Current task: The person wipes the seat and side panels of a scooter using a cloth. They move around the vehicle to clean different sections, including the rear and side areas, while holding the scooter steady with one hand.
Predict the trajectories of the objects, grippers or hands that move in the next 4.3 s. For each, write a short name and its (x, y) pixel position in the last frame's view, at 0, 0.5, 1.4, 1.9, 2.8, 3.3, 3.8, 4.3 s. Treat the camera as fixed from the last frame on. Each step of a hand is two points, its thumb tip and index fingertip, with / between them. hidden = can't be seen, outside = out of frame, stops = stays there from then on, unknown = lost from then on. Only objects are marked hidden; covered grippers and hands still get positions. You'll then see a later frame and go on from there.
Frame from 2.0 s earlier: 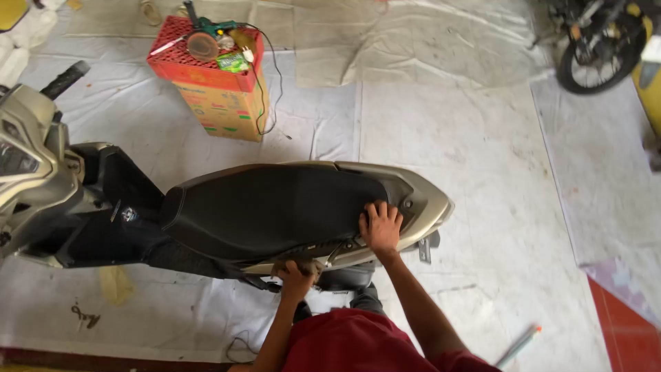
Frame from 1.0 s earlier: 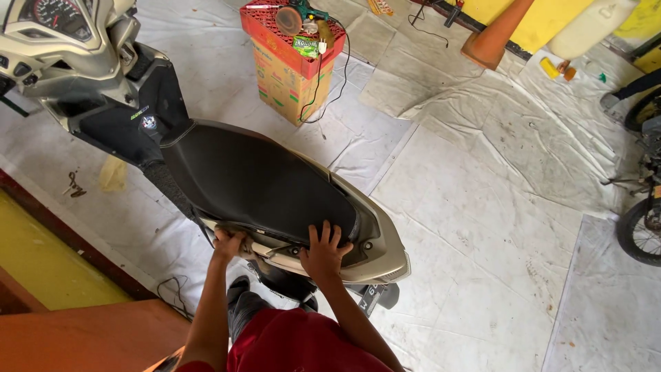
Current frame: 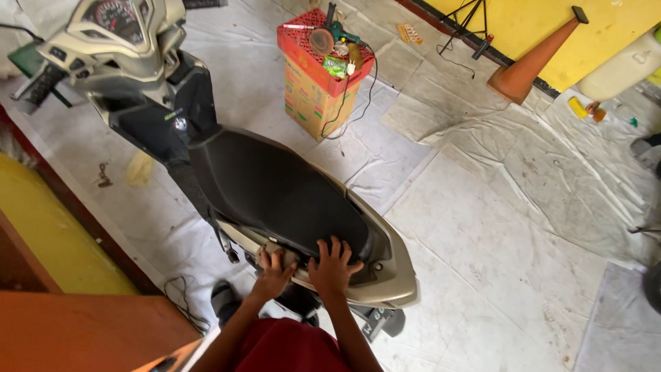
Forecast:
brown wiping cloth: (276, 256) (245, 241) (270, 247) (251, 232) (269, 244) (256, 234) (248, 226) (269, 239)
left hand: (297, 272)/(298, 262) (258, 257)/(266, 241) (288, 264)/(276, 242) (264, 238)/(252, 221) (290, 255)/(279, 232) (269, 240)/(259, 222) (261, 226)/(253, 218) (283, 249)/(276, 233)
right hand: (313, 260)/(322, 242) (307, 254)/(318, 237) (309, 250)/(321, 230) stops

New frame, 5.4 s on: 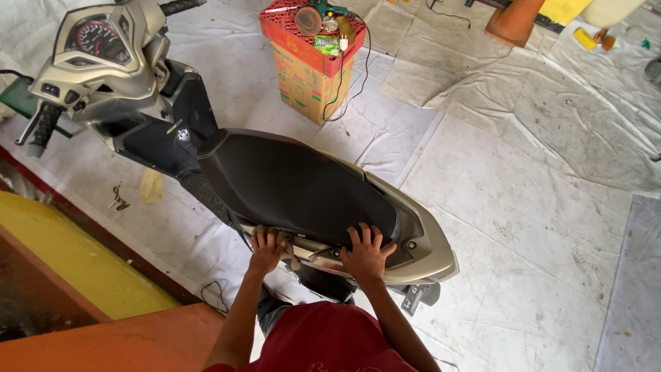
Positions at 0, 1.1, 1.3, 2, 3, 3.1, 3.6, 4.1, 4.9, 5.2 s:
brown wiping cloth: (275, 241) (298, 249) (288, 241) (285, 241) (279, 238) (281, 238) (283, 242) (293, 246) (308, 247) (278, 238)
left hand: (287, 246)/(287, 239) (312, 255)/(305, 240) (301, 245)/(300, 232) (298, 243)/(294, 232) (291, 236)/(289, 225) (290, 235)/(285, 225) (298, 243)/(295, 234) (309, 248)/(299, 235) (323, 258)/(312, 245) (289, 236)/(276, 226)

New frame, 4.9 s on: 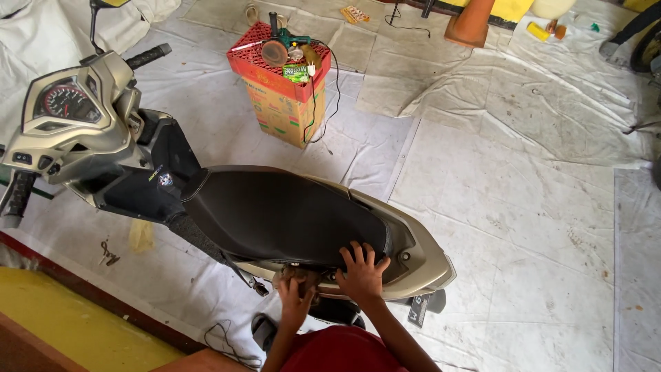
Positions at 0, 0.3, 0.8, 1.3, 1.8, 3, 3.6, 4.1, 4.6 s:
brown wiping cloth: (299, 278) (267, 271) (301, 280) (269, 273) (269, 272) (303, 277) (284, 276) (272, 268) (297, 276)
left hand: (314, 287)/(303, 275) (277, 269)/(264, 260) (316, 287)/(307, 272) (282, 269)/(273, 257) (279, 266)/(270, 254) (319, 284)/(308, 271) (297, 272)/(287, 260) (285, 268)/(274, 259) (311, 286)/(302, 271)

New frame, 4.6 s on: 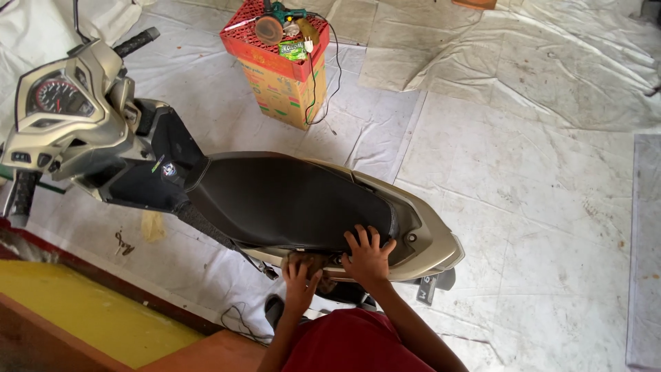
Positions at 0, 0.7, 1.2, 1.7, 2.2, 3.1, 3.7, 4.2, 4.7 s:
brown wiping cloth: (307, 265) (281, 265) (260, 256) (305, 268) (290, 270) (323, 274) (289, 269) (278, 262) (293, 265)
left hand: (321, 273)/(312, 259) (290, 286)/(288, 259) (264, 272)/(265, 248) (312, 283)/(306, 261) (299, 285)/(292, 266) (334, 291)/(325, 260) (287, 288)/(292, 260) (273, 275)/(278, 255) (290, 278)/(293, 258)
right hand: (345, 255)/(349, 233) (331, 261)/(338, 237) (333, 257)/(341, 234) (328, 261)/(336, 236) (337, 265)/(343, 239) (341, 265)/(349, 238) (334, 263)/(341, 238) (328, 262)/(347, 232) (318, 273)/(353, 230)

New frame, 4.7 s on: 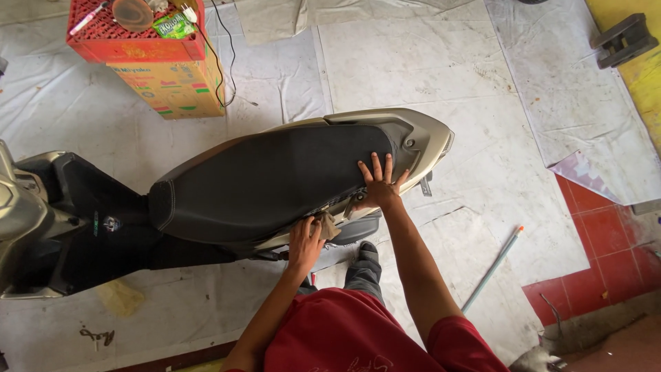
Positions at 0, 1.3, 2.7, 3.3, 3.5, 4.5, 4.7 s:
brown wiping cloth: (320, 226) (295, 238) (326, 232) (322, 228) (295, 235) (293, 240) (300, 237)
left hand: (324, 239)/(318, 220) (293, 260)/(298, 232) (329, 257)/(333, 225) (333, 251)/(326, 216) (305, 256)/(310, 227) (299, 261)/(303, 230) (316, 258)/(305, 225)

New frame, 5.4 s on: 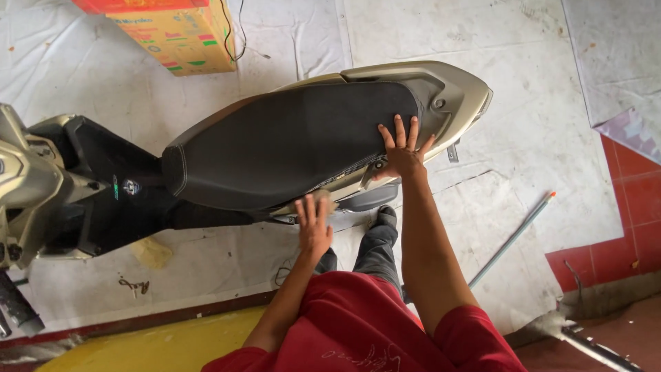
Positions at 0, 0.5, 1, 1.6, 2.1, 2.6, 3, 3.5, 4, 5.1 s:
brown wiping cloth: (319, 204) (315, 207) (351, 191) (342, 194) (334, 195) (370, 182) (328, 204) (373, 179) (370, 193) (326, 174)
left hand: (330, 226)/(324, 197) (316, 228)/(317, 201) (351, 212)/(355, 184) (342, 210)/(346, 190) (333, 209)/(336, 191) (366, 197)/(371, 176) (325, 214)/(328, 197) (370, 193)/(372, 174) (359, 210)/(364, 188) (241, 175)/(271, 155)
right hand: (373, 183)/(381, 126) (375, 184)/(382, 126) (381, 181)/(388, 123) (381, 180)/(389, 123) (380, 179)/(389, 121) (384, 184)/(390, 125) (381, 182)/(390, 124) (391, 167)/(392, 148) (367, 198)/(377, 180) (306, 186)/(320, 166)

